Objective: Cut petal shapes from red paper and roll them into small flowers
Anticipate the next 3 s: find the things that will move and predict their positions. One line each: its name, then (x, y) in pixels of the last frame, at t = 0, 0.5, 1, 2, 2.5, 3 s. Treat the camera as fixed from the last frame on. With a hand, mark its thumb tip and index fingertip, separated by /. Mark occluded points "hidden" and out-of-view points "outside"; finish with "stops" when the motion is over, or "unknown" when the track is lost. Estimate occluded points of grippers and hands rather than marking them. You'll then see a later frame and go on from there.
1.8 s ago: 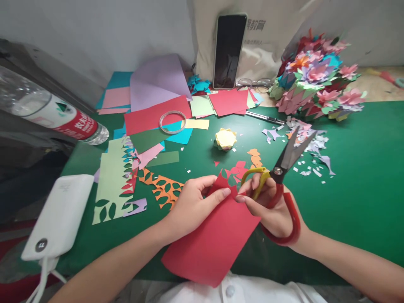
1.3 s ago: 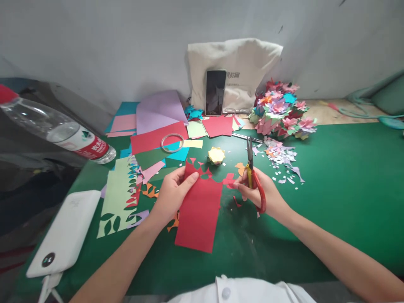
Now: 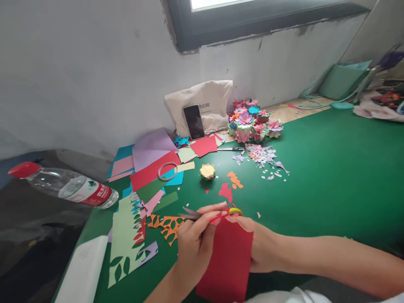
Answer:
red paper sheet: (229, 259) (172, 223) (181, 226) (185, 223) (187, 224) (204, 240)
scissors with yellow and red handles: (211, 215) (169, 185) (179, 189) (189, 192) (193, 194) (214, 209)
left hand: (216, 219)/(230, 214) (144, 182)/(147, 180) (152, 181)/(152, 181) (160, 181)/(159, 180) (162, 181)/(161, 181) (190, 189)/(192, 190)
right hand: (223, 254)/(222, 251) (227, 277)/(204, 230) (262, 245)/(244, 208) (263, 203)/(254, 191) (276, 225)/(258, 214) (240, 199)/(234, 198)

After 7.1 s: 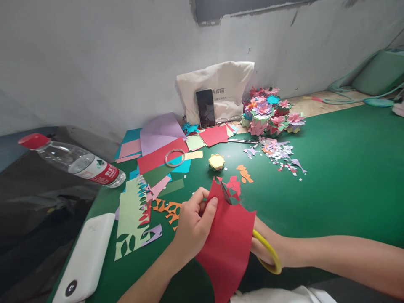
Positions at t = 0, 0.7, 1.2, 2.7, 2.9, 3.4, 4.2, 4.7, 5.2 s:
red paper sheet: (226, 240) (213, 245) (197, 245) (189, 235) (184, 245) (191, 244) (187, 249) stops
scissors with yellow and red handles: (254, 232) (246, 221) (239, 214) (242, 216) (241, 217) (240, 215) (239, 214) (238, 213) (243, 216)
left hand: (217, 198)/(214, 211) (211, 195)/(205, 208) (204, 193)/(195, 206) (197, 196)/(186, 212) (195, 193)/(184, 209) (202, 196)/(197, 210) (205, 196)/(200, 211) (206, 194)/(203, 207) (206, 191)/(210, 198)
right hand: (232, 237)/(229, 244) (227, 234)/(232, 230) (229, 224)/(239, 224) (240, 243)/(243, 223) (239, 242)/(242, 223) (238, 235)/(244, 222) (237, 233)/(248, 221) (236, 232)/(248, 223) (234, 225)/(242, 225)

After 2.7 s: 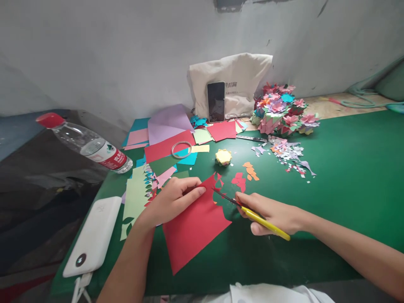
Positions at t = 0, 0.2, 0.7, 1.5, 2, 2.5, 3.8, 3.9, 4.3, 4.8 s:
red paper sheet: (194, 223) (189, 231) (196, 232) (192, 236) (189, 239) (192, 239) (207, 234) (207, 234) (215, 226) (210, 235)
left hand: (204, 186)/(192, 201) (202, 184)/(190, 198) (209, 187)/(202, 201) (212, 188)/(206, 202) (213, 186)/(209, 198) (214, 183)/(216, 190) (214, 182)/(214, 193) (214, 182)/(215, 193) (217, 182)/(220, 191) (218, 181)/(221, 190)
right hand: (244, 235)/(247, 217) (244, 234)/(246, 218) (243, 228)/(248, 217) (241, 226)/(252, 216) (241, 225)/(252, 218) (240, 217)/(246, 220) (235, 216)/(237, 222) (234, 216)/(237, 222) stops

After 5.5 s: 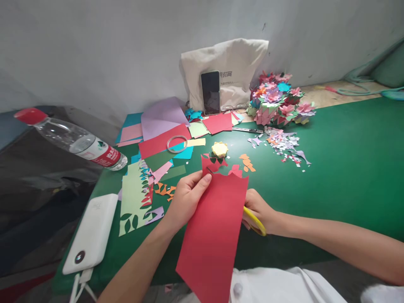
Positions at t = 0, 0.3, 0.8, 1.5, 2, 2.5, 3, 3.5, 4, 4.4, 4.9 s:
red paper sheet: (213, 229) (220, 224) (219, 216) (225, 233) (225, 235) (222, 236) (224, 238) (226, 238) (235, 235) (240, 225) (240, 228)
scissors with yellow and red handles: (250, 216) (251, 220) (247, 189) (258, 178) (252, 180) (251, 180) (251, 180) (260, 172) (254, 173) (258, 160) (253, 157)
left hand: (213, 175)/(218, 183) (204, 171)/(206, 183) (201, 169)/(198, 183) (226, 188)/(226, 201) (226, 189)/(228, 199) (229, 192)/(230, 196) (234, 198)/(239, 204) (230, 192)/(228, 196) (227, 193)/(228, 198) (219, 184)/(216, 187) (219, 185)/(219, 186)
right hand: (228, 208)/(237, 219) (228, 210)/(239, 219) (238, 195)/(237, 200) (230, 197)/(247, 190) (229, 196)/(240, 190) (230, 198)/(241, 192) (234, 204)/(242, 193) (235, 189)/(246, 186) (232, 192)/(244, 187) (237, 171)/(248, 169) (238, 169)/(248, 166)

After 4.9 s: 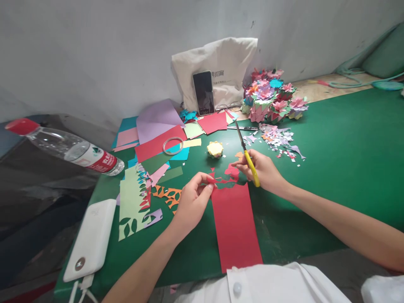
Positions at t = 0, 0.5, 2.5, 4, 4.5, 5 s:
red paper sheet: (236, 226) (231, 218) (213, 190) (190, 195) (190, 190) (180, 185)
scissors with yellow and red handles: (247, 155) (246, 166) (275, 156) (244, 185) (245, 181) (243, 180)
left hand: (214, 184)/(214, 185) (210, 178)/(210, 175) (223, 192)/(213, 188) (214, 184)/(230, 212) (219, 185)/(229, 209) (210, 181)/(222, 203)
right hand: (233, 167)/(243, 164) (229, 185)/(238, 177) (244, 160)/(256, 162) (245, 201)/(232, 201) (244, 194)/(229, 196) (246, 192)/(235, 191)

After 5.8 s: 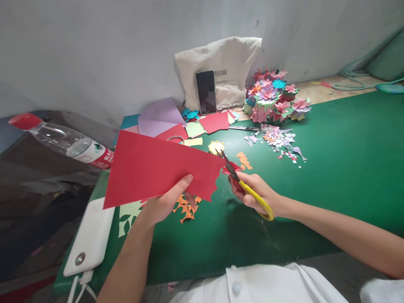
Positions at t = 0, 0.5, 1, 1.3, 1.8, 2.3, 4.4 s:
red paper sheet: (161, 168) (150, 166) (152, 164) (155, 164) (167, 170) (179, 169) (169, 145)
scissors with yellow and red handles: (240, 181) (238, 187) (235, 193) (234, 196) (233, 200) (233, 199) (235, 189)
left hand: (193, 173)/(197, 196) (183, 176)/(169, 205) (174, 178)/(167, 184) (173, 178)/(167, 177) (170, 178)/(168, 180) (175, 172)/(175, 176) (194, 170)/(198, 192)
right hand: (241, 201)/(240, 196) (237, 207)/(243, 198) (232, 214)/(244, 203) (231, 217)/(244, 205) (230, 220)/(247, 208) (228, 216)/(245, 211) (247, 202)/(234, 206)

